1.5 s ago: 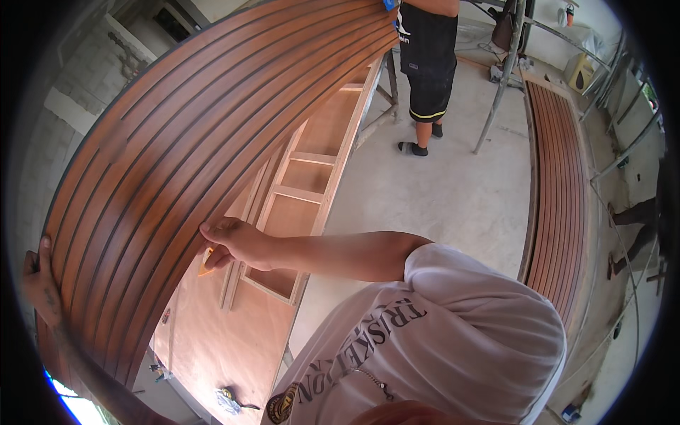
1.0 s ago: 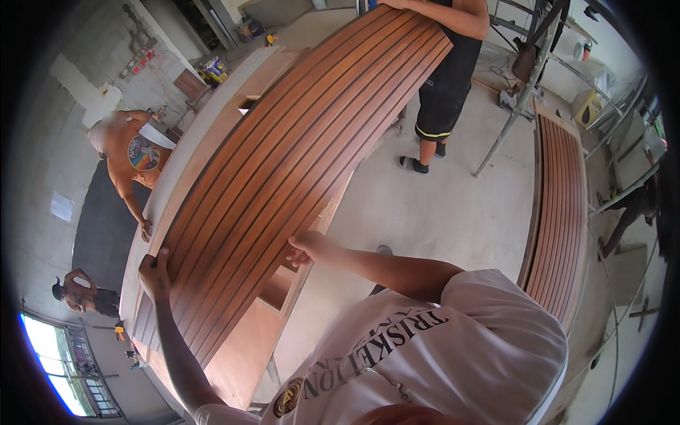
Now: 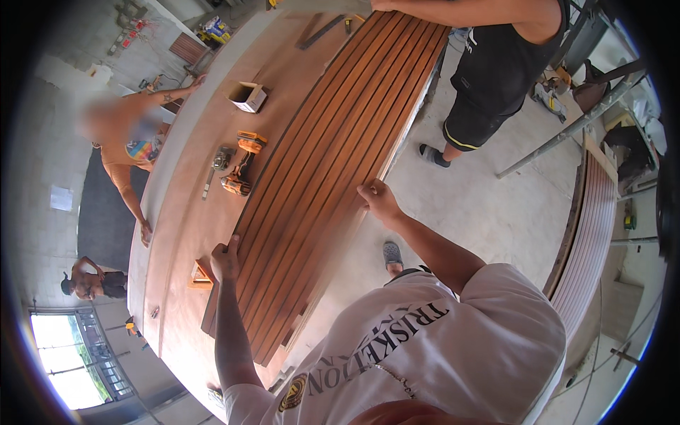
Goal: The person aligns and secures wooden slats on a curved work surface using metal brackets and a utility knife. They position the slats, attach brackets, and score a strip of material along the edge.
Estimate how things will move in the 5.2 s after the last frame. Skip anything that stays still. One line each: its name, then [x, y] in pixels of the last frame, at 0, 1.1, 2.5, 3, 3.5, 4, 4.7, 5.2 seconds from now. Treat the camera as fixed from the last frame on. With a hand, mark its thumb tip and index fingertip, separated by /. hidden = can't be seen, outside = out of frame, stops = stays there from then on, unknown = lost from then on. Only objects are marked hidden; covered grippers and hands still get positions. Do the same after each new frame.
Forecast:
long brown slatted wood panel: [322, 170] [320, 195] [326, 186] [325, 174] stops
left hand: [234, 237]/[230, 257] [267, 233]/[264, 237] stops
right hand: [358, 186]/[361, 191] [379, 177]/[386, 184] [395, 185]/[396, 176] [391, 186]/[393, 176] [384, 186]/[391, 180] [383, 174]/[391, 183] stops

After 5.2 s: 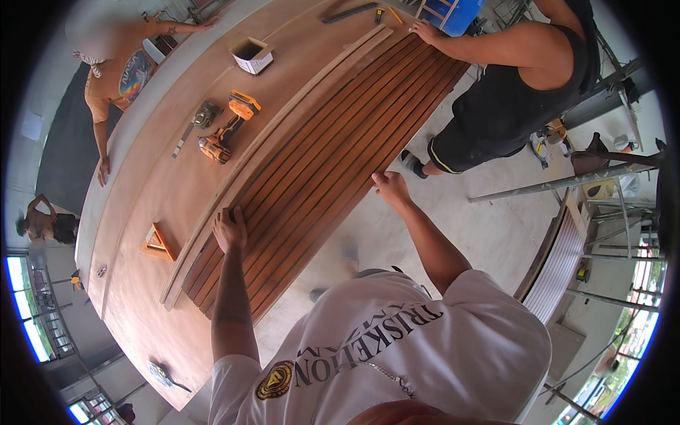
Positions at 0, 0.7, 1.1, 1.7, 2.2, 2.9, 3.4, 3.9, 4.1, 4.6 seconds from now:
right hand: [372, 173]/[374, 183] [369, 176]/[370, 184] [370, 173]/[371, 179] [370, 173]/[372, 180] [370, 173]/[372, 185] [502, 83]/[471, 58] [574, 165]/[585, 136] [556, 155]/[554, 123] [540, 151]/[532, 123] [483, 144]/[470, 131]

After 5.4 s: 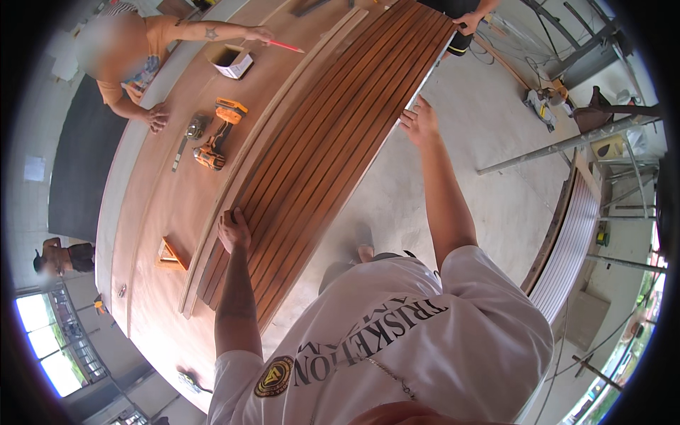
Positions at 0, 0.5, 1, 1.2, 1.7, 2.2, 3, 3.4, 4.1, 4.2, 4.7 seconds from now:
right hand: [419, 93]/[414, 103] [430, 87]/[420, 105] [424, 85]/[417, 101] [422, 85]/[416, 103] [423, 87]/[418, 106] [425, 90]/[416, 97] [425, 103]/[414, 114] [384, 146]/[383, 151] [396, 130]/[399, 138] [395, 130]/[399, 138] [402, 121]/[406, 126]

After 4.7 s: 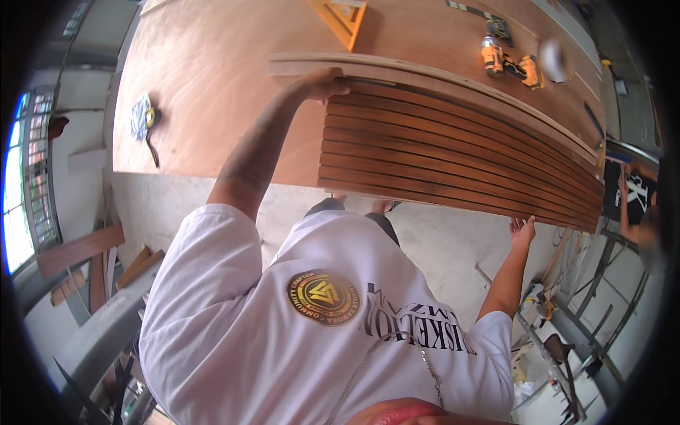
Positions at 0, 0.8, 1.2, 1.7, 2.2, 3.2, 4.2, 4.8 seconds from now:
narrow slatted trim strip with dark back: [594, 119] [594, 119] [594, 119] [594, 119] [594, 119] [594, 119] [621, 141] [608, 208]
left hand: [348, 90]/[341, 86] [347, 195]/[338, 153] [339, 194]/[332, 161] [332, 187]/[327, 156] [311, 177]/[312, 147] [572, 135]/[580, 125] [607, 136]/[604, 132] [564, 217]/[564, 203]
right hand: [533, 215]/[525, 215] [396, 100]/[410, 83] [388, 106]/[402, 91] [387, 104]/[402, 87] [473, 238]/[481, 224] [489, 279]/[487, 277] [525, 264]/[524, 260] [571, 216]/[567, 201]

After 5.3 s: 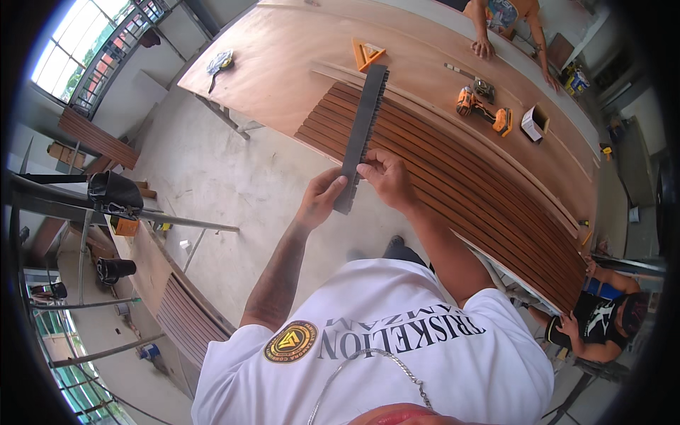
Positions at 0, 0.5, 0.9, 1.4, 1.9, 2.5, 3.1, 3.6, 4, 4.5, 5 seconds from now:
narrow slatted trim strip with dark back: [362, 133] [280, 138] [270, 125] [317, 123] [328, 123] [332, 114] stops
left hand: [343, 177]/[352, 171] [274, 154]/[269, 133] [265, 148]/[266, 146] [314, 135]/[315, 131] [320, 132]/[327, 121] [328, 120]/[335, 109] [338, 108]/[344, 104] [338, 106]/[344, 105] [339, 100]/[344, 102] [340, 102]/[345, 98] [324, 124]/[331, 116]
right hand: [359, 166]/[356, 160] [302, 143]/[300, 145] [345, 101]/[347, 93] [374, 106]/[380, 101] [372, 104]/[379, 101] [373, 105]/[378, 102] [369, 105]/[375, 101] [368, 104]/[372, 100] [368, 105]/[372, 100] [366, 105]/[372, 100] [355, 95]/[358, 93]

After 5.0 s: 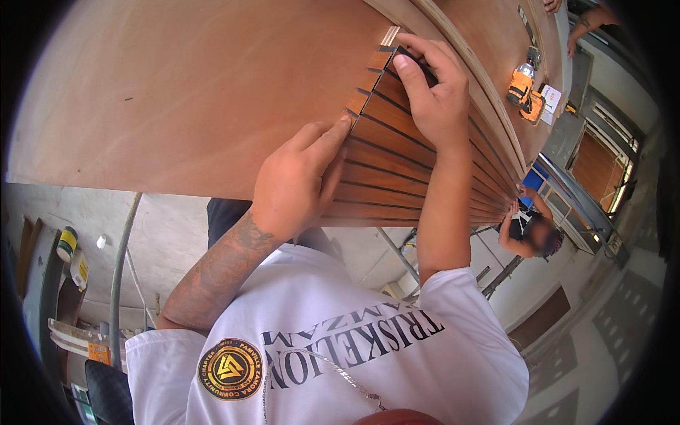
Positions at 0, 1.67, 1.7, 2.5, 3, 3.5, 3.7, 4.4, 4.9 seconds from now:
narrow slatted trim strip with dark back: [348, 117] [349, 122] [350, 122] [355, 116] [346, 130] stops
left hand: [338, 154]/[348, 121] [345, 135]/[352, 112] [345, 135]/[353, 112] [361, 135]/[359, 109] [318, 241]/[308, 186] [306, 231]/[308, 190] [306, 232]/[308, 191] [304, 231]/[308, 192] [326, 201]/[321, 158]
right hand: [406, 61]/[405, 46] [409, 57]/[406, 53] [409, 57]/[406, 53] [394, 51]/[404, 55] stops

